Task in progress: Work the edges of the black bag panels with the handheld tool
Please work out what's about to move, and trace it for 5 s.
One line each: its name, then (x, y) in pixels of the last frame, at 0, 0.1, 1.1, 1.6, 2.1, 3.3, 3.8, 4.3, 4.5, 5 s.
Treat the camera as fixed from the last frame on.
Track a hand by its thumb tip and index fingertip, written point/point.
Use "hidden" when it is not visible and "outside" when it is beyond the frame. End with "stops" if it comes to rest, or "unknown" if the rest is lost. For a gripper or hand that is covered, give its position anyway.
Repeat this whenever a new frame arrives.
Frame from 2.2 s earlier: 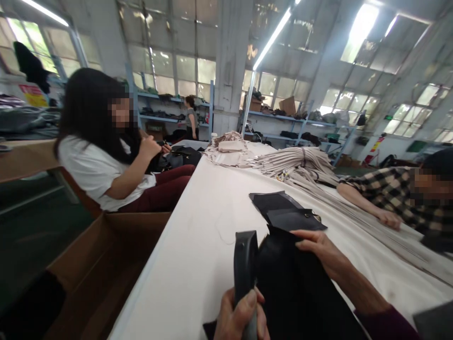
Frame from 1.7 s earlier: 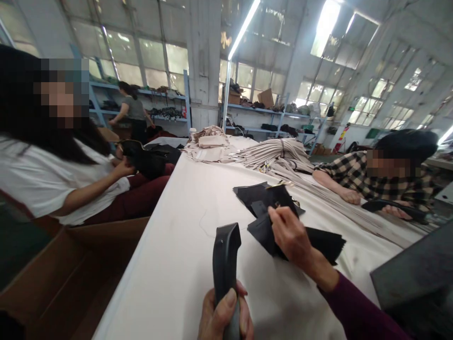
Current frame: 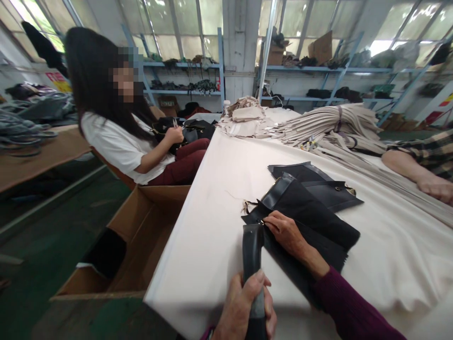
black handheld tool with hose: (253, 264) (256, 265) (266, 261) (241, 247) (243, 253) (268, 255) (271, 264) (250, 258) (252, 262) (248, 264)
left hand: (256, 266)/(262, 279) (260, 267)/(266, 280) (271, 245)/(272, 262) (251, 226)/(251, 239) (249, 235)/(251, 248) (274, 233)/(276, 250) (278, 242)/(277, 260) (263, 255)/(261, 266) (264, 263)/(264, 273) (256, 268)/(260, 281)
right hand: (268, 222)/(262, 225) (269, 221)/(263, 224) (277, 218)/(270, 219) (276, 220)/(270, 218) (265, 235)/(268, 238) (276, 223)/(273, 230) (277, 224)/(274, 231) (350, 252)/(341, 242) (389, 298)/(381, 289) (314, 240)/(317, 229)

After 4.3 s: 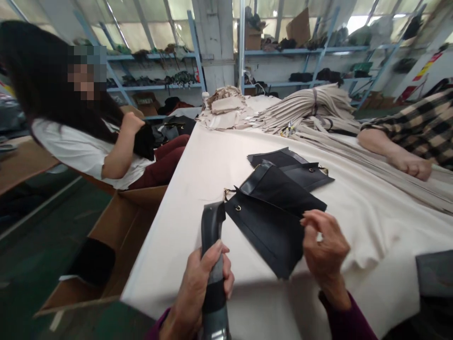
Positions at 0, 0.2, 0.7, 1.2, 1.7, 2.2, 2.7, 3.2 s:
black handheld tool with hose: (212, 246) (213, 249) (213, 251) (202, 249) (195, 253) (196, 255) (205, 241) (220, 233)
black bag panel: (276, 215) (276, 215) (270, 210) (268, 216) (266, 201) (264, 217) (267, 220) (256, 228)
left hand: (223, 241)/(225, 251) (223, 248)/(226, 257) (219, 254)/(225, 265) (206, 251)/(215, 263) (198, 255)/(208, 265) (198, 256)/(208, 265) (213, 236)/(220, 248) (224, 230)/(230, 241)
right hand: (307, 226)/(299, 219) (341, 261)/(336, 254) (282, 221)/(285, 210) (263, 214)/(265, 205) (257, 217)/(241, 205) (248, 240)/(234, 228) (249, 249)/(234, 237) (250, 239)/(246, 233)

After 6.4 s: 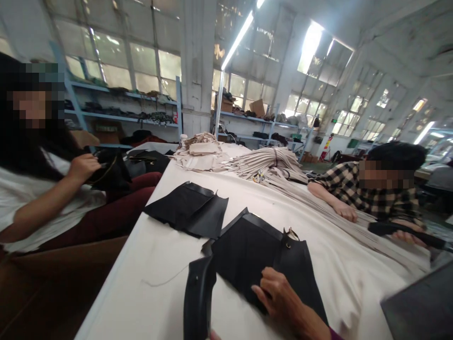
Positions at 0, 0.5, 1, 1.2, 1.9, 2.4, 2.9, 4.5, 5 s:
black handheld tool with hose: hidden hidden outside outside outside (262, 333) outside outside outside
black bag panel: (263, 262) (263, 284) outside outside outside outside outside outside (240, 323)
right hand: (257, 283)/(264, 296) (284, 261)/(281, 256) (294, 283)/(281, 255) (291, 290)/(278, 263) (301, 322)/(285, 289) (305, 338)/(288, 298) (307, 335)/(293, 298) (247, 336)/(243, 325) unknown

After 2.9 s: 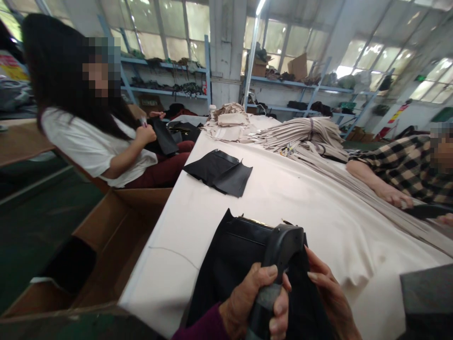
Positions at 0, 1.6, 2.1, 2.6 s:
black handheld tool with hose: (276, 262) (228, 255) (219, 257) (209, 259)
black bag panel: (244, 274) (230, 267) (257, 245) (286, 221)
left hand: (273, 264)/(290, 285) (229, 273)/(238, 279) unknown
right hand: (311, 273)/(304, 248) (259, 258)/(257, 253) unknown

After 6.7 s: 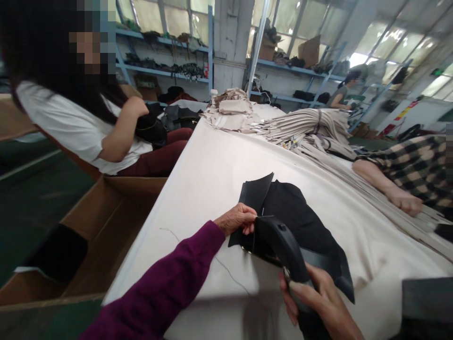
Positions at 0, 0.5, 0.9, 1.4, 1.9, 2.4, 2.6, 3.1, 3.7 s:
black handheld tool with hose: (289, 255) (326, 279) (360, 301) (413, 334) (385, 306) (383, 330) (397, 334) hidden outside
black bag panel: (290, 231) (288, 231) (282, 227) (280, 225) (278, 225) (278, 226) (277, 230) (279, 234) (286, 231)
left hand: (259, 219)/(254, 225) (274, 225)/(271, 229) (306, 263)/(308, 265) (301, 260)/(306, 262) (301, 259)/(306, 262) (302, 259)/(306, 262) (303, 261)/(308, 263) (306, 267)/(309, 263) (306, 265)/(308, 261)

